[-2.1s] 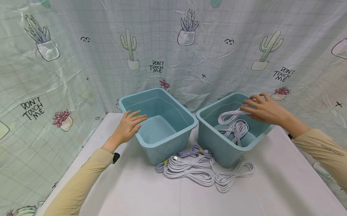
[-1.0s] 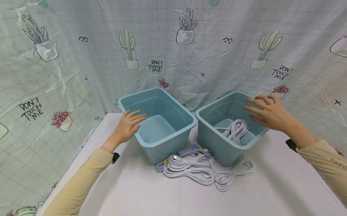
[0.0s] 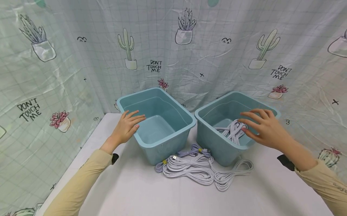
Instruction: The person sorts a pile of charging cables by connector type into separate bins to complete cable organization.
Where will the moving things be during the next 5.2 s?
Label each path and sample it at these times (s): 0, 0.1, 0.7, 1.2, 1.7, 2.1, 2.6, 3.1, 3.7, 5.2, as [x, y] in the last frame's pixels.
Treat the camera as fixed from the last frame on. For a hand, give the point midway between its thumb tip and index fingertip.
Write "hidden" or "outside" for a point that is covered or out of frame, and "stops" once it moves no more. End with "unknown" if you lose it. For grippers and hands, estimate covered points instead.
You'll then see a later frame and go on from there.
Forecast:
right hand: [240, 126] [238, 128] [224, 145] [219, 161] [216, 173] [216, 181] [216, 185] stops

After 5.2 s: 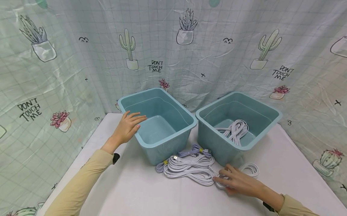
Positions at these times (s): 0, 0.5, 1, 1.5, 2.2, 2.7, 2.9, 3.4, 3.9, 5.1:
figure-eight white charging cable: [236, 176] [237, 174] [241, 170] [244, 166] [252, 159] [258, 147] [258, 141] [255, 126] [251, 125] [250, 111]
right hand: [219, 186] [218, 184] [220, 179] [221, 175] [227, 170] [230, 158] [231, 152] [232, 139] [231, 132] [234, 116]

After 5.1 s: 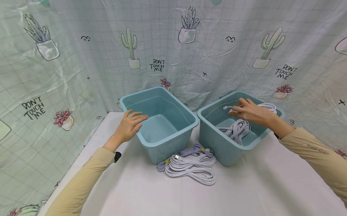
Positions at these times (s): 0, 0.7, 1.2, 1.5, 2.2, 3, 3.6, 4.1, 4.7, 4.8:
figure-eight white charging cable: [253, 110] [243, 128] stops
left hand: [144, 120] [144, 120] [144, 121] [144, 121] [144, 121] [144, 120] [145, 120] [153, 126] [162, 137] [162, 137]
right hand: [236, 115] [234, 119] [235, 120] [237, 121] [238, 128] [216, 150] [199, 167] [195, 171] [190, 167] [189, 166]

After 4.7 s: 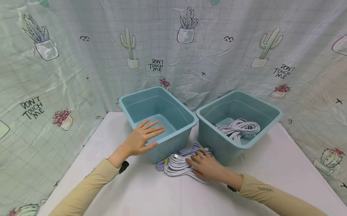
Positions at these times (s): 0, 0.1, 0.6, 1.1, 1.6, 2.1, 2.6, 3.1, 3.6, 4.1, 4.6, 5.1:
thick white USB cable bundle: [191, 161] [191, 161] [192, 160] [192, 160] [193, 162] [194, 164] [194, 164] [194, 163] [194, 161] [197, 153] [208, 139] [221, 123]
right hand: [189, 166] [188, 166] [187, 166] [187, 167] [188, 165] [189, 167] [188, 167] [187, 166] [191, 164] [193, 160] [204, 144] [214, 128]

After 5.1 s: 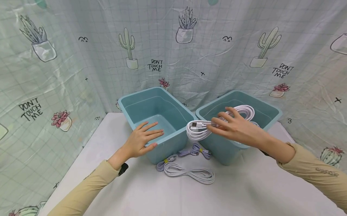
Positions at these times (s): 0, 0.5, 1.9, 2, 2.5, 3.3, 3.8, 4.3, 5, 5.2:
thick white USB cable bundle: [220, 122] [234, 109] [237, 111] [231, 124] stops
right hand: [213, 127] [231, 115] [241, 107] [241, 107] [243, 109] [233, 122] [220, 138] [207, 153] [195, 171] [193, 173]

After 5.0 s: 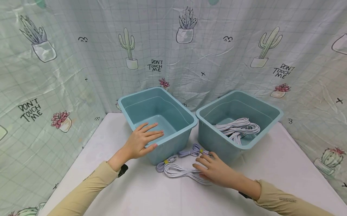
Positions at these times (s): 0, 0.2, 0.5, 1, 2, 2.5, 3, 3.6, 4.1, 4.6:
looped white charging cable: [189, 173] [189, 173] [189, 173] [189, 173] [190, 171] [191, 171] [193, 166] [197, 156] [205, 144] [218, 131]
right hand: [195, 172] [194, 174] [192, 177] [192, 178] [194, 175] [195, 174] [198, 169] [204, 160] [212, 146] [224, 134]

